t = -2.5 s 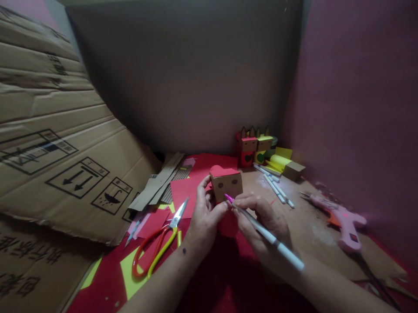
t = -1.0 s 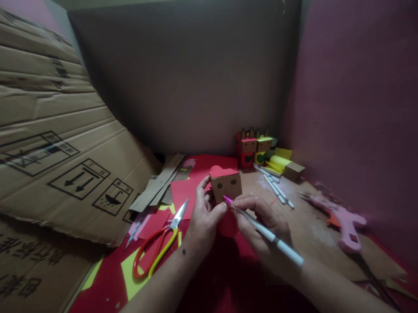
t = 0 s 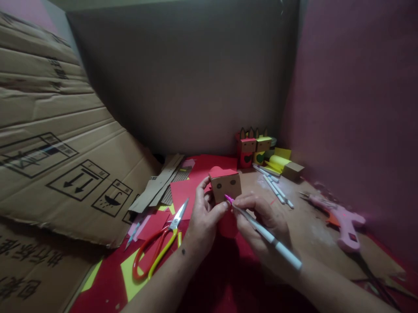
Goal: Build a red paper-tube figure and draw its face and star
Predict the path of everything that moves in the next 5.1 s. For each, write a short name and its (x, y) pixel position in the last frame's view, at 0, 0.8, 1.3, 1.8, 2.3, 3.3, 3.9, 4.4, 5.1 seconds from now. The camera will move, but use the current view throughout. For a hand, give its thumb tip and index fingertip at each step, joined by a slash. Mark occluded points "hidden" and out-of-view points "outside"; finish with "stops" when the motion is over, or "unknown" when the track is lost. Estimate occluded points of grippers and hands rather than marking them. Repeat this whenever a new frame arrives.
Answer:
white marker with pink tip: (263, 231) (265, 229) (277, 224) (271, 222) (277, 241) (268, 239) (263, 240) stops
left hand: (229, 200)/(211, 176) (231, 200)/(211, 176) (223, 193)/(211, 176) stops
right hand: (239, 212)/(236, 212) (241, 212)/(236, 209) (253, 200)/(250, 193) (250, 205)/(246, 195) (249, 212)/(239, 201) (245, 214)/(241, 206) (241, 218)/(238, 212) (241, 218)/(237, 209) (240, 220)/(236, 214)

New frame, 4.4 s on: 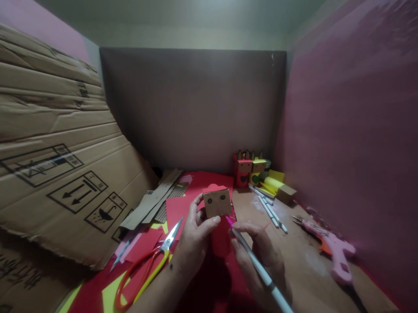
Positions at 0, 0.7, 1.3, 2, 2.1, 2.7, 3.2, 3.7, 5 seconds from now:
red paper-tube figure with cardboard face: (217, 217) (218, 218) (218, 219) (218, 219) (218, 220) (227, 218) (250, 210) (252, 207) (253, 204)
white marker with pink tip: (258, 266) (257, 267) (255, 270) (256, 270) (256, 271) (340, 272) (331, 255) (336, 238) (362, 235)
left hand: (220, 215)/(207, 196) (221, 215)/(207, 195) (221, 215)/(207, 195) (221, 216)/(206, 194) (222, 217)/(205, 193) (232, 221)/(212, 193) (257, 212)/(231, 188) (256, 212)/(237, 186) (282, 249)/(287, 249)
right hand: (237, 241)/(234, 231) (236, 243)/(233, 236) (235, 243)/(230, 236) (235, 243)/(231, 237) (235, 243)/(231, 237) (297, 235)/(296, 229) (295, 229)/(294, 228) (303, 214)/(299, 212) (330, 209)/(326, 207)

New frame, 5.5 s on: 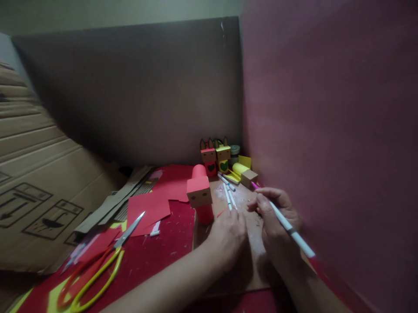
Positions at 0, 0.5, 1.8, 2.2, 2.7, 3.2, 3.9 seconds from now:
white marker with pink tip: (283, 220) (230, 239) hidden (187, 253) (212, 225) (216, 221) (186, 241)
small white and pink marker cap: (155, 233) (152, 232) (204, 237) (203, 248) hidden hidden (186, 257)
left hand: (248, 227)/(250, 228) (155, 232)/(157, 232) (207, 234)/(207, 242) (207, 247)/(208, 255) (214, 249)/(219, 240) (225, 239)/(227, 232) (200, 236)/(205, 233)
right hand: (259, 195)/(257, 193) (235, 209)/(233, 204) (221, 228)/(222, 234) (217, 239)/(218, 243) (262, 187)/(259, 189) (248, 191)/(247, 193) unknown

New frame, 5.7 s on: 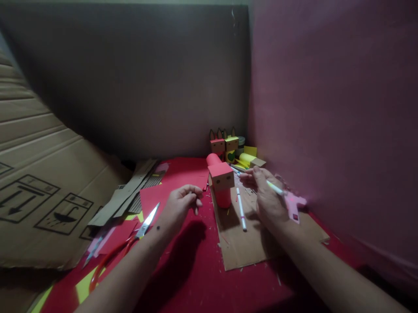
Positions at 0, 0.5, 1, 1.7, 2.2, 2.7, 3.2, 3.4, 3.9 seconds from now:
red paper-tube figure with cardboard face: (221, 182) (221, 181) (206, 173) (203, 189) (205, 192) stops
white marker with green tip: (269, 183) (251, 183) (261, 182) (244, 211) (241, 217) (241, 215) (239, 214) (244, 211) (243, 210)
left hand: (201, 194)/(201, 193) (225, 193)/(213, 168) (209, 179)/(198, 163) (194, 168)/(190, 169) (199, 172)/(194, 172) (201, 173)/(195, 172) stops
right hand: (252, 166)/(247, 172) (238, 176)/(236, 176) (248, 165)/(237, 164) (219, 194)/(219, 194) (217, 198)/(216, 199) (217, 197)/(216, 198) (216, 197)/(214, 198) (219, 194)/(218, 196) (219, 194)/(217, 197)

